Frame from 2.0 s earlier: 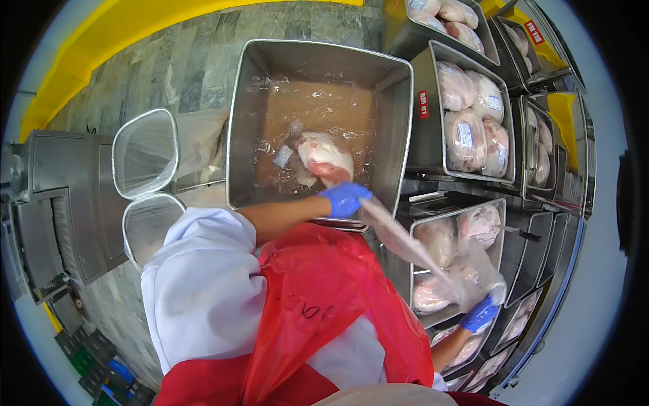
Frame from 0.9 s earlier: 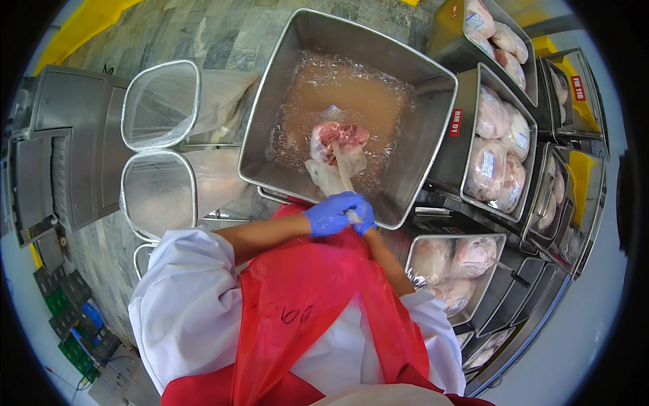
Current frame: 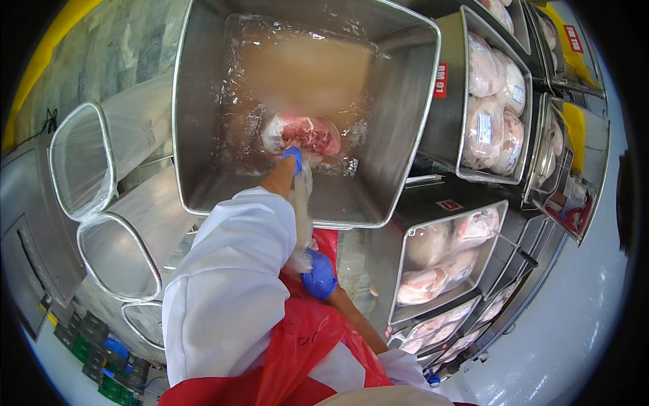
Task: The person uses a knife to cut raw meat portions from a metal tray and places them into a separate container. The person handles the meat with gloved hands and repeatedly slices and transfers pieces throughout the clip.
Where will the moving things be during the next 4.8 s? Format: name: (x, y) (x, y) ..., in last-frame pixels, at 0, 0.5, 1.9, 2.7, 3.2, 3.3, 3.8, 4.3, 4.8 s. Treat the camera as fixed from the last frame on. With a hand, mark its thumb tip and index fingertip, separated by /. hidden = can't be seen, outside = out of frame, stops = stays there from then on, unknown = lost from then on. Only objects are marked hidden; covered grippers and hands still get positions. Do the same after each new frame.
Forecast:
large raw pork leg: (301, 136) (320, 146) (445, 303) (435, 261) (435, 262) (435, 262) (431, 253) (427, 246) (442, 280)
clear plastic meat bag: (301, 213) (296, 218) (461, 314) (432, 298) (432, 308) (437, 307) (431, 305) (422, 296) (442, 301)
left hand: (299, 141)/(299, 146) (284, 150)/(280, 157) (461, 265)/(459, 267) (409, 276)/(442, 256) (443, 269)/(449, 266) (458, 272)/(462, 267) (418, 284)/(424, 284) (393, 272)/(391, 268) (464, 264)/(473, 253)
right hand: (291, 266)/(293, 257) (342, 288)/(337, 269) (471, 345)/(475, 342) (432, 332)/(434, 327) (426, 338)/(426, 332) (429, 334)/(428, 329) (429, 333)/(429, 327) (423, 327)/(422, 321) (435, 325)/(435, 320)

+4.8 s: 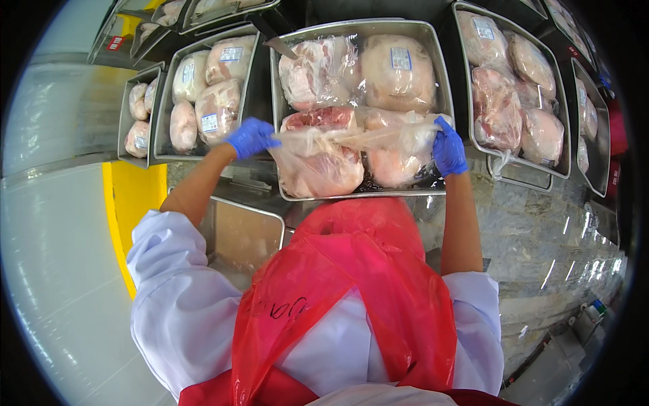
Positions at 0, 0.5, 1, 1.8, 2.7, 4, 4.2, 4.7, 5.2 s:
clear plastic meat bag: (360, 139) (342, 133) (331, 136) (322, 141) (345, 140) (337, 139) (326, 139) (298, 178) (298, 178)
black-handled knife: (275, 42) (275, 42) (275, 42) (275, 42) (275, 42) (254, 89) (254, 178) (306, 235) (296, 222)
left hand: (279, 144)/(260, 141) (310, 169)/(288, 168) (285, 162)/(288, 168) (294, 189)/(288, 185) (250, 8)/(219, 3) (236, 104)/(235, 101) (249, 203)/(244, 189) (315, 268)/(303, 254) (305, 253)/(294, 238)
right hand: (439, 119)/(434, 117) (424, 126)/(418, 126) (427, 124)/(422, 128) (425, 136)/(420, 139) (441, 167)/(429, 162) (394, 138)/(396, 144) (357, 136)/(362, 119) (295, 163)/(277, 149) (288, 148)/(293, 140)

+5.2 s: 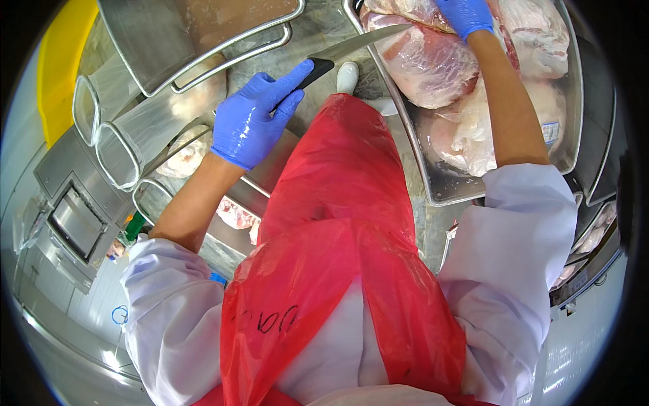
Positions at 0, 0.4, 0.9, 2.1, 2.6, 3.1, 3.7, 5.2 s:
clear plastic meat bag: (475, 107) (475, 107) (489, 51) (488, 75) (488, 65) (491, 56) (492, 62) (491, 62)
black-handled knife: (340, 53) (366, 24) (395, 20) (333, 50) (347, 29) (369, 21) (367, 51) (374, 18)
left hand: (296, 97)/(310, 64) (324, 66)/(349, 34) (365, 59)/(381, 29) (306, 95)/(313, 60) (324, 55)/(324, 35) (352, 38)/(351, 30) (365, 87)/(360, 63) (362, 47)/(362, 32)
right hand: outside outside outside outside outside outside outside (479, 1)/outside

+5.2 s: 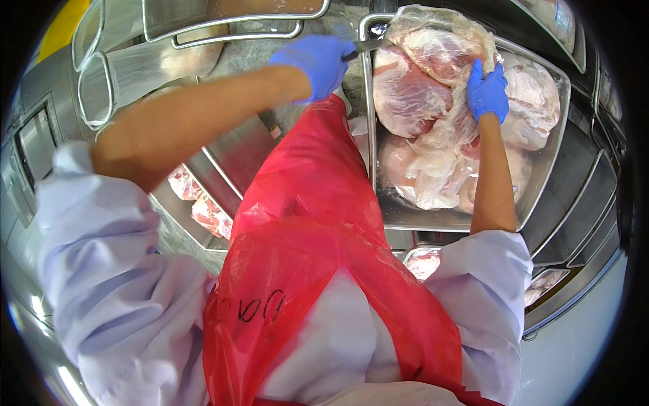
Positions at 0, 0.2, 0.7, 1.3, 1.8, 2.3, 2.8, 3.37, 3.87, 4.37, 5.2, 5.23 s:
clear plastic meat bag: (458, 114) (461, 112) (460, 119) (462, 126) (467, 126) (458, 136) stops
black-handled knife: (365, 47) (354, 64) (359, 75) (366, 84) (355, 86) (306, 96) (312, 90) (311, 85) (334, 82) (353, 58) (383, 47) (384, 51)
left hand: (343, 68)/(350, 55) (337, 94)/(343, 72) (349, 108)/(350, 82) (362, 120)/(358, 94) (343, 122)/(340, 97) (303, 134)/(295, 114) (309, 124)/(302, 104) (307, 121)/(299, 99) (312, 121)/(315, 94) (317, 85)/(341, 64) (354, 61)/(371, 49) (351, 63)/(370, 49)
right hand: (474, 59)/(501, 64) (475, 58)/(503, 64) (486, 61)/(511, 67) (495, 72)/(512, 75) (502, 77)/(514, 82) (464, 33)/(475, 17) (397, 40)/(402, 21) (416, 41)/(421, 34) (454, 68)/(463, 70) (472, 77)/(473, 60) (469, 106)/(493, 105) (469, 107)/(493, 108)

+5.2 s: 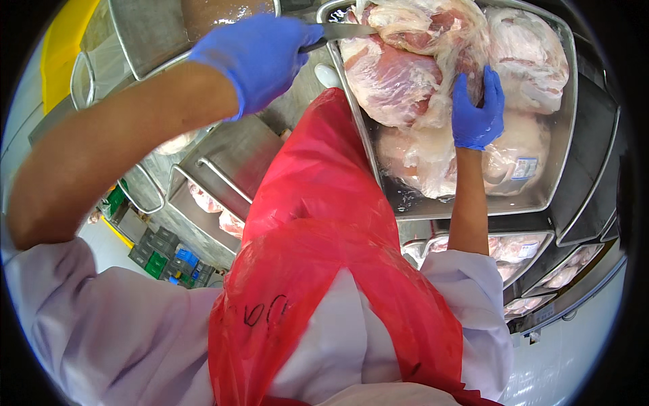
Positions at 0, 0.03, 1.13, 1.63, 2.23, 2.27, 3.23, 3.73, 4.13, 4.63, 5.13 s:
black-handled knife: (333, 32) (335, 36) (321, 66) (316, 65) (360, 35) (355, 41) (348, 57) (345, 37) (362, 18) (364, 45) (355, 43)
left hand: (303, 55)/(323, 37) (300, 58)/(321, 38) (313, 82)/(319, 62) (300, 77)/(313, 50) (322, 58)/(336, 38) (322, 67)/(335, 44) (325, 83)/(338, 53) (326, 50)/(336, 24) (331, 43)/(342, 22) (346, 79)/(354, 53) (339, 72)/(349, 45)
right hand: (461, 76)/(488, 71) (461, 78)/(489, 74) (497, 79)/(510, 66) (495, 69)/(511, 62) (488, 73)/(506, 65) (489, 71)/(506, 64) (511, 79)/(521, 70) (505, 76)/(515, 68) (501, 73)/(511, 65) (506, 77)/(516, 67) (508, 69)/(526, 62)

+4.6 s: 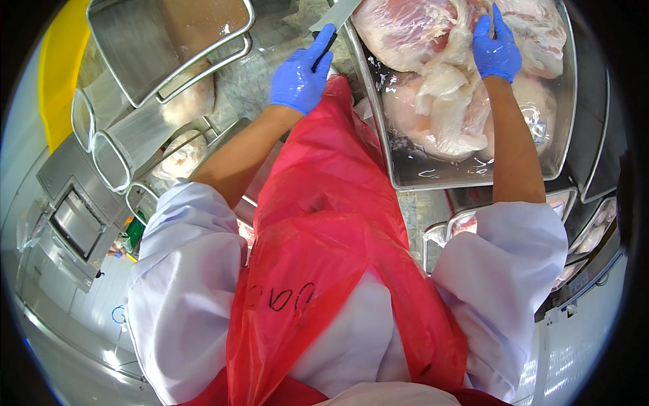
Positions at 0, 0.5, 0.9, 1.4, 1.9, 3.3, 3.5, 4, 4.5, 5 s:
black-handled knife: (337, 20) (327, 19) (324, 6) (341, 9) (337, 10) outside outside outside outside (342, 8)
left hand: (328, 57)/(330, 30) (319, 52)/(323, 23) (311, 28)/(319, 6) (325, 50)/(331, 20) (321, 50)/(325, 22) (281, 11)/outside (281, 12)/outside outside (308, 26)/(311, 6) (322, 49)/(324, 26)
right hand: (486, 19)/(493, 7) (486, 11)/(500, 1) outside/(500, 4) outside/(492, 7) (467, 1)/(495, 7) (445, 172)/(442, 170) (465, 132)/(465, 131) outside outside (429, 4)/outside

